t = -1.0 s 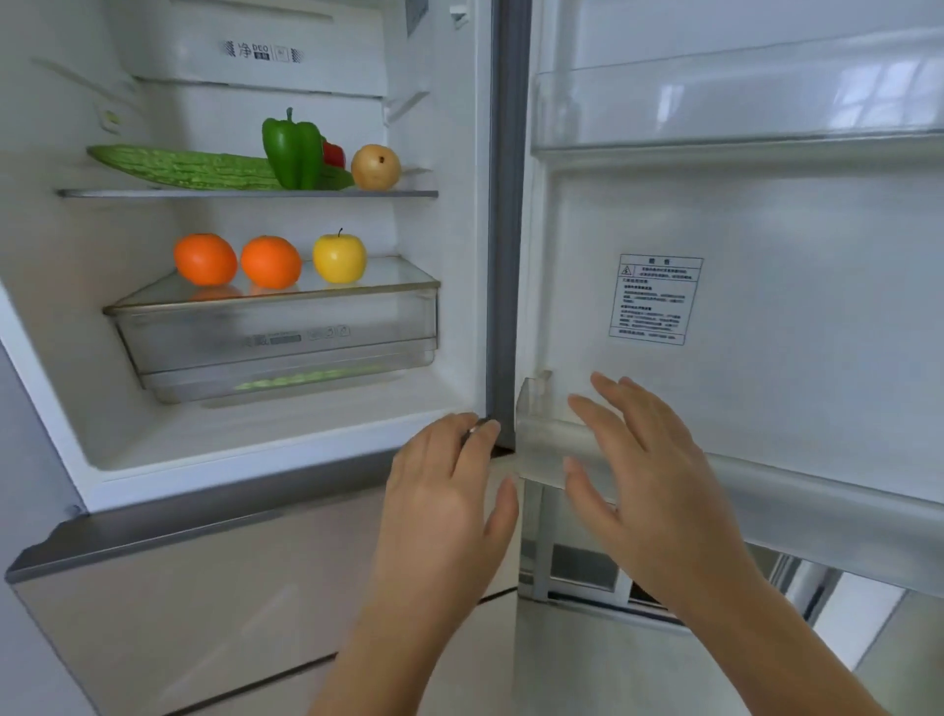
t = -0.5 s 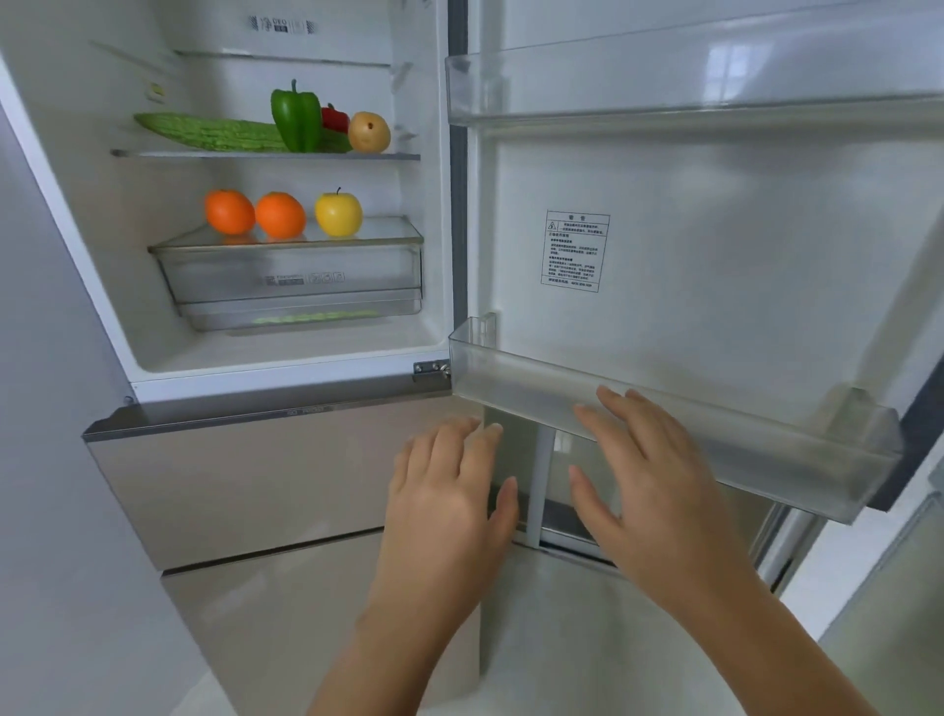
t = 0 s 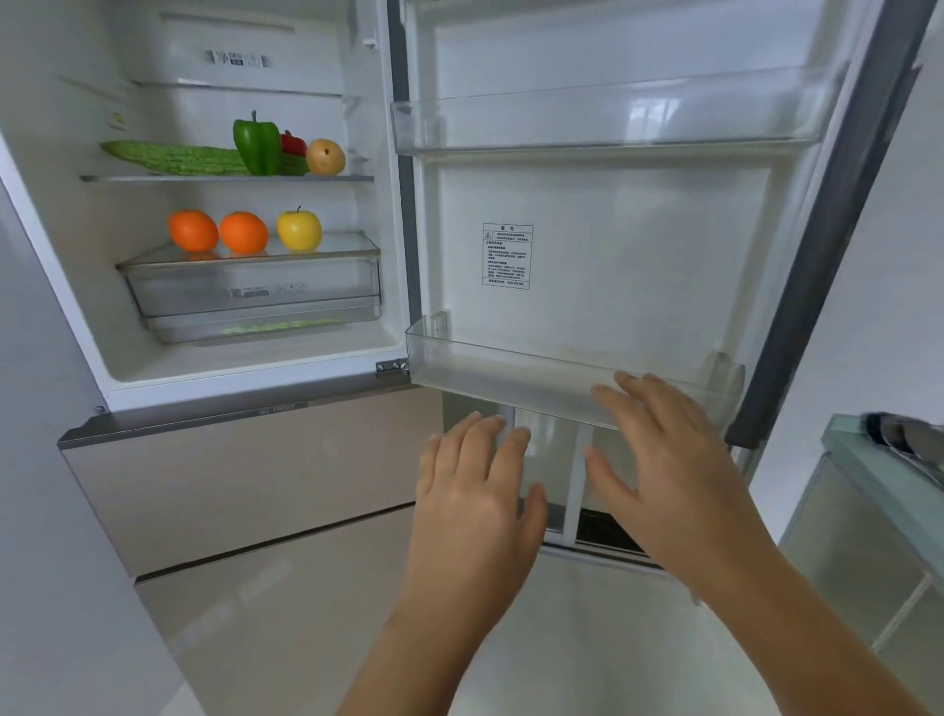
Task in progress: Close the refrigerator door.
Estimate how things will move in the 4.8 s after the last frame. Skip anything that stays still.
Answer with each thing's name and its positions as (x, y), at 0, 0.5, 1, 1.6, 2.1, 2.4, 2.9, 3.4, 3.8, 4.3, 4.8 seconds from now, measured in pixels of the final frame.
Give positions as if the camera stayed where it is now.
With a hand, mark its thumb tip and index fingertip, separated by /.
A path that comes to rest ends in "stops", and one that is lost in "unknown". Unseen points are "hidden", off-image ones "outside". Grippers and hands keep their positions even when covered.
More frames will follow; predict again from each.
upper refrigerator door: (619, 192) (619, 192) (609, 174) (608, 184) (611, 186) (602, 195) (560, 219) (453, 253) (349, 254) (220, 224) (201, 225)
left hand: (529, 478)/(516, 431) (704, 379)/(677, 340) (747, 363)/(718, 330) (725, 386)/(694, 353) (721, 427)/(697, 390) (668, 482)/(642, 443) (519, 546)/(501, 496) (196, 691)/(199, 625) outside outside outside
right hand: (590, 442)/(604, 395) (793, 327)/(810, 281) (781, 287)/(827, 229) (775, 291)/(824, 233) (779, 316)/(833, 250) (741, 355)/(810, 280) (609, 444)/(669, 348) (338, 564)/(355, 452) (59, 614)/(46, 502) outside (9, 429)/outside

